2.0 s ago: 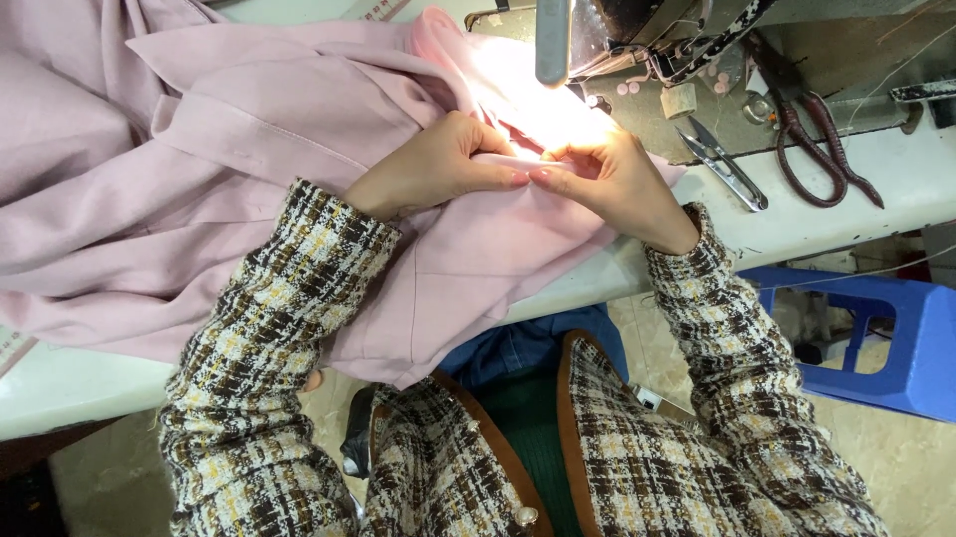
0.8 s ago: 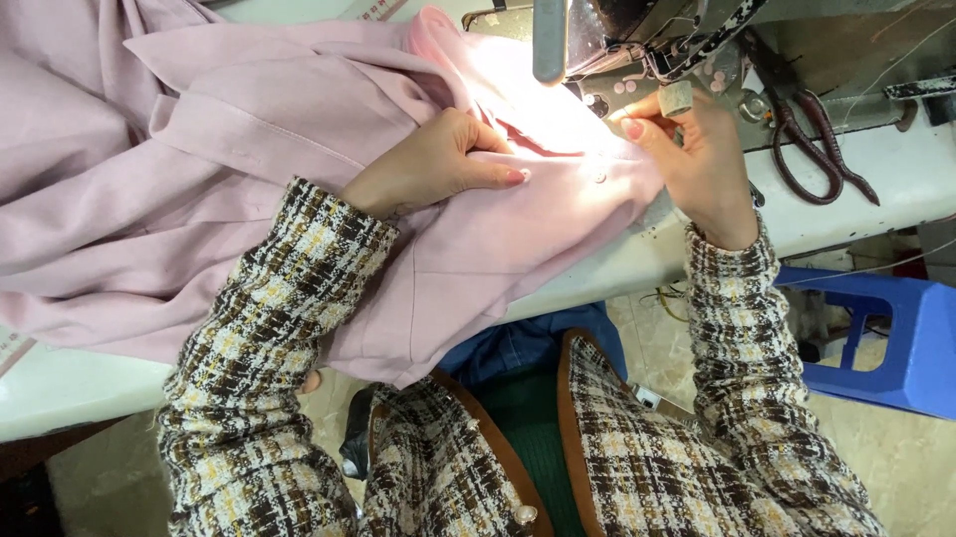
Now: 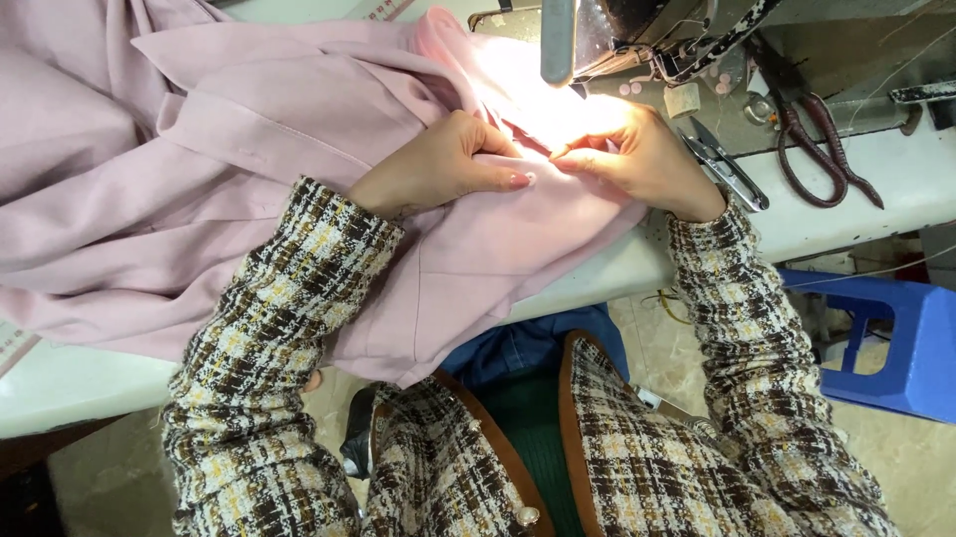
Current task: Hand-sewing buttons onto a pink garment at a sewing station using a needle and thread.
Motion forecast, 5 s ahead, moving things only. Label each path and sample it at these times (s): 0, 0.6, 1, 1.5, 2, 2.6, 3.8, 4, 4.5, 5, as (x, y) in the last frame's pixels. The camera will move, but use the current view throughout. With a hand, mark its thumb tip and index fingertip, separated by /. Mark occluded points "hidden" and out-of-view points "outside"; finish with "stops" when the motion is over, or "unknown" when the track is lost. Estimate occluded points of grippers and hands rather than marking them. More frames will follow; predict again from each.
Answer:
sewing needle with thread: (548, 158) (548, 159) (548, 162) (543, 164) (544, 173) (545, 172) hidden hidden (535, 196) hidden
left hand: (532, 181)/(516, 195) (531, 187)/(543, 179) (530, 191)/(541, 179) (523, 191)/(538, 180) (526, 200)/(544, 190) (499, 185)/(510, 196) (518, 194)/(530, 188) (521, 188)/(529, 185) (518, 185)/(523, 184) (521, 176)/(505, 190)
right hand: (555, 163)/(555, 161) (547, 178)/(551, 178) (550, 177)/(553, 175) (548, 175)/(551, 178) (551, 187)/(547, 188) (556, 175)/(553, 179) (548, 165)/(542, 160) (533, 190)/(532, 168) (552, 210)/(547, 208) (867, 290)/(894, 251)

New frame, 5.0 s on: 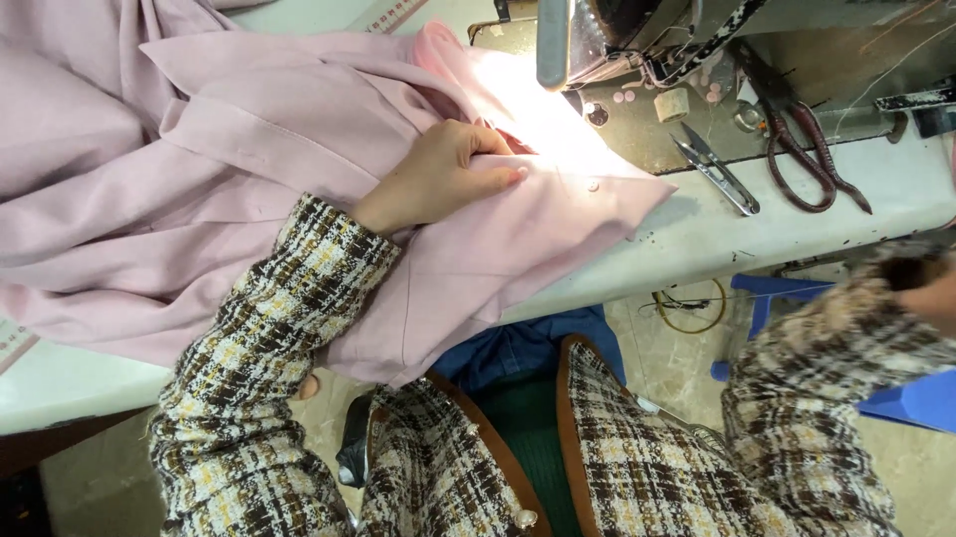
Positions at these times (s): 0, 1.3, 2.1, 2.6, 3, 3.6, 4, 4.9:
sewing needle with thread: hidden (521, 215) (514, 203) (517, 178) (528, 175) (528, 201) (582, 162) (542, 184)
left hand: (520, 176)/(505, 189) (499, 181)/(503, 178) (505, 187)/(502, 181) (499, 177)/(497, 186) (508, 203)/(506, 209) (519, 213)/(511, 225) (517, 213)/(528, 208) (517, 215)/(532, 220)
right hand: (861, 294)/(887, 256) (525, 222)/(545, 190) (506, 235)/(543, 165) (508, 227)/(537, 180) (527, 210)/(548, 171) (525, 201)/(527, 200) (584, 146)/(583, 156) (538, 171)/(539, 182)

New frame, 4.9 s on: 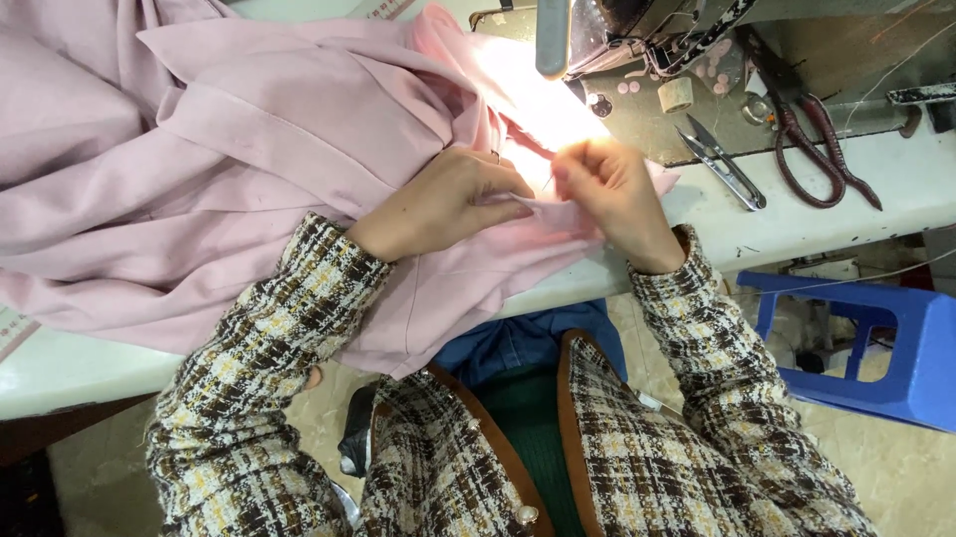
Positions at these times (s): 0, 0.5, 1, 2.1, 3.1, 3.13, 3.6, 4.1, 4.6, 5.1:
sewing needle with thread: (548, 179) hidden hidden (559, 166) (547, 187) (546, 187) hidden hidden hidden (529, 203)
left hand: (522, 210)/(537, 215) (526, 194)/(484, 209) (528, 196)/(513, 213) (491, 169)/(522, 173) (524, 199)/(530, 200) (524, 200)/(531, 201) (526, 209)/(540, 207) (525, 207)/(537, 205) (528, 209)/(539, 200) (525, 195)/(534, 189)
right hand: (544, 165)/(545, 177) (890, 104)/(900, 100) (945, 94)/(937, 89) (577, 172)/(568, 167) (568, 185)/(558, 189) (566, 185)/(554, 189) (558, 188)/(543, 197) (552, 186)/(534, 197) (546, 189)/(533, 196) (544, 196)/(536, 175)

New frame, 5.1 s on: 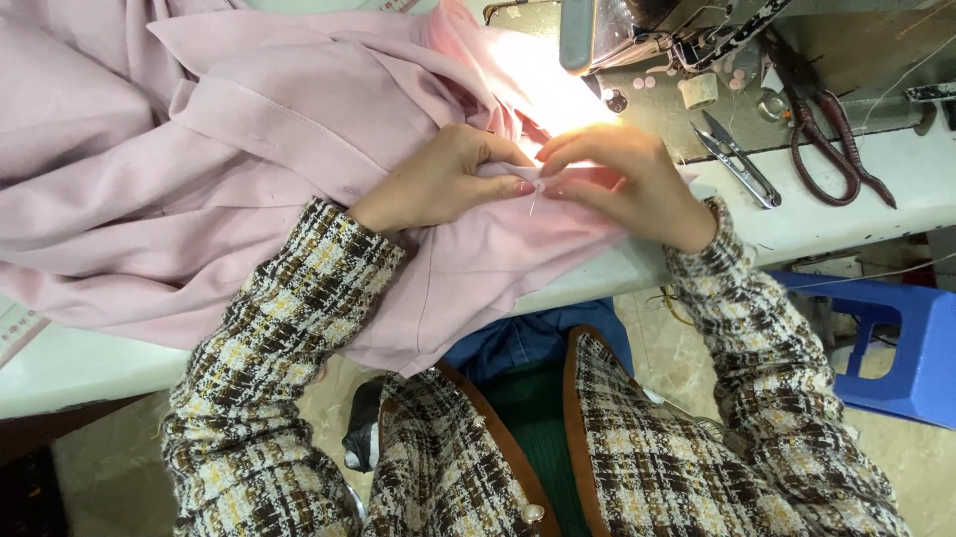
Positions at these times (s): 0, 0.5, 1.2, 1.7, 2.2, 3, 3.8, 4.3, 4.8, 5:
sewing needle with thread: (533, 201) (532, 184) (536, 190) (538, 187) (540, 184) hidden (573, 191) (540, 183) stops
left hand: (530, 193)/(539, 187) (532, 188)/(538, 185) (530, 186)/(533, 185) (533, 177)/(502, 194) (520, 181)/(527, 179) (519, 172)/(495, 183) (517, 178)/(523, 173) stops
right hand: (549, 194)/(540, 173) (537, 187)/(535, 182) (542, 200)/(538, 201) (753, 165)/(771, 160) (547, 187)/(547, 176) unknown

